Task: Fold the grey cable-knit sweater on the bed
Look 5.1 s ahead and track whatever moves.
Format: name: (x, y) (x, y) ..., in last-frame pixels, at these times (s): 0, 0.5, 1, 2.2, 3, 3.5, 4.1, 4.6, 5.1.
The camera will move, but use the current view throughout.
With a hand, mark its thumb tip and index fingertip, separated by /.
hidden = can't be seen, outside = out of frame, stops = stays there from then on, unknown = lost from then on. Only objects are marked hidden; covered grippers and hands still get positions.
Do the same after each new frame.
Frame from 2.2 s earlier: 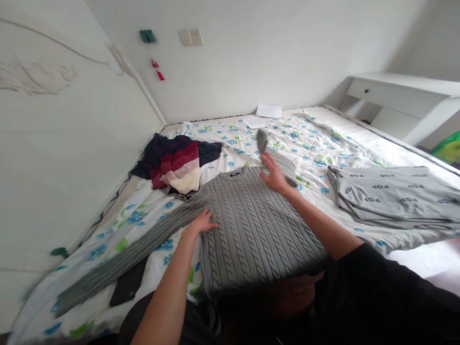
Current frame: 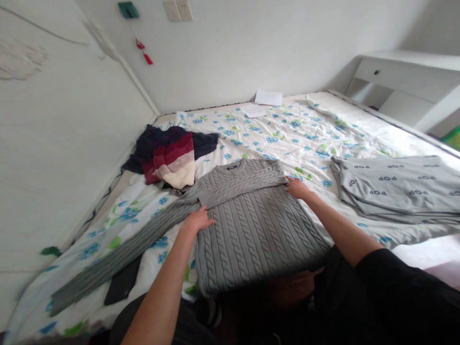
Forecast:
left hand: (214, 221)/(210, 215) (212, 220)/(210, 214) (221, 217)/(215, 203) unknown

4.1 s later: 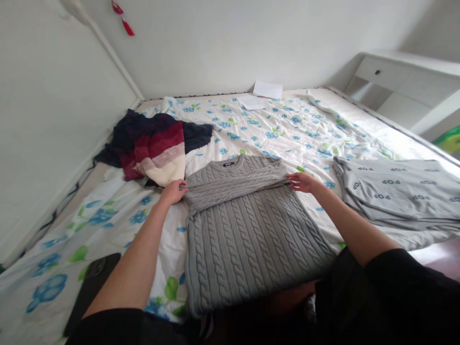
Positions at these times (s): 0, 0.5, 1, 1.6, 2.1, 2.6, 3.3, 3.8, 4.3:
grey cable-knit sweater: (246, 222) (249, 221) (248, 221) (247, 221) (247, 220) (248, 223) (256, 230) (256, 224) (248, 219)
left hand: (186, 188)/(187, 186) (199, 212)/(201, 208) (196, 191)/(195, 190) (182, 186)/(180, 184) (211, 200)/(207, 198) (196, 224)/(188, 219) (202, 274)/(190, 264) unknown
right hand: (289, 175)/(286, 175) (283, 177)/(281, 176) (285, 176)/(286, 174) (286, 168)/(286, 165) (282, 176)/(284, 172) (284, 187)/(289, 187) (322, 250)/(322, 240) (305, 239)/(311, 233) (300, 223)/(309, 221)

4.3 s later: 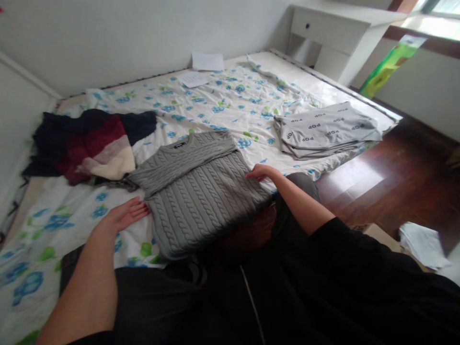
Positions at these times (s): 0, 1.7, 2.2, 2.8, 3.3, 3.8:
grey cable-knit sweater: (198, 190) (211, 193) (209, 187) (207, 193) (209, 195) (212, 193)
right hand: (244, 180)/(251, 177) (230, 135)/(233, 135) (232, 142)/(235, 143) (251, 196)/(257, 191) (260, 191)/(272, 187) (256, 181)/(265, 181)

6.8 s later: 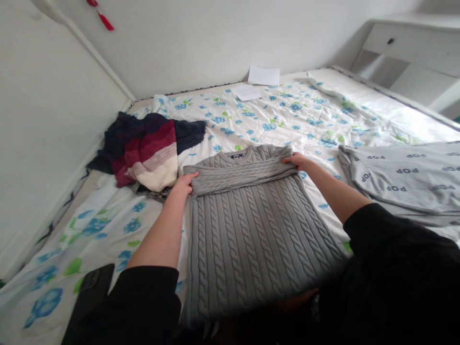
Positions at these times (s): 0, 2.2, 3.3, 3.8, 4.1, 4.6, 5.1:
grey cable-knit sweater: (250, 220) (257, 234) (255, 230) (254, 232) (255, 238) (259, 238) (259, 236)
right hand: (279, 163)/(282, 158) (302, 200)/(309, 199) (299, 188)/(303, 191) (308, 208)/(314, 204) (309, 231)/(301, 221) (303, 266)/(294, 261) (316, 275)/(304, 253)

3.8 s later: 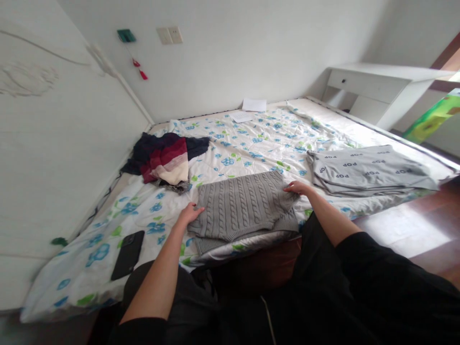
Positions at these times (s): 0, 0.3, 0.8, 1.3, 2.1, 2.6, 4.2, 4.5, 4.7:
left hand: (207, 209)/(199, 205) (220, 230)/(222, 223) (234, 235)/(234, 235) (223, 245)/(226, 239) (205, 252)/(212, 251) (222, 243)/(223, 238) (236, 244)/(238, 240) stops
right hand: (281, 191)/(286, 189) (279, 203)/(274, 198) (275, 225)/(269, 223) (284, 232)/(278, 220) (303, 229)/(299, 227) (297, 208)/(289, 196) (294, 196)/(295, 189) (295, 186)/(297, 184) (285, 189)/(290, 186)

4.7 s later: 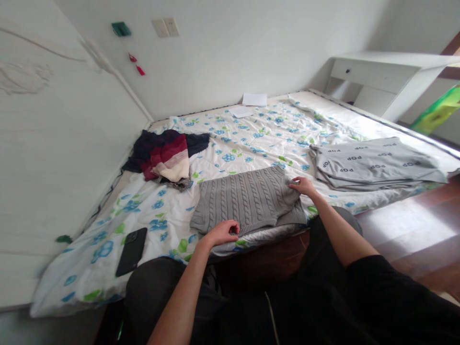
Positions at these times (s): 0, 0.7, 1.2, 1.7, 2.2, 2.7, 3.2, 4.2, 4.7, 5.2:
left hand: (235, 239)/(237, 235) (235, 238)/(239, 233) (241, 240)/(243, 233) (200, 212)/(195, 210) (200, 220)/(197, 217) (205, 197)/(201, 196) (209, 192)/(210, 190) (212, 191)/(210, 191) (214, 195)/(212, 192) (212, 199)/(208, 200)
right hand: (286, 184)/(291, 182) (287, 188)/(293, 185) (290, 183)/(291, 178) (278, 228)/(271, 220) (275, 216)/(275, 215) unknown

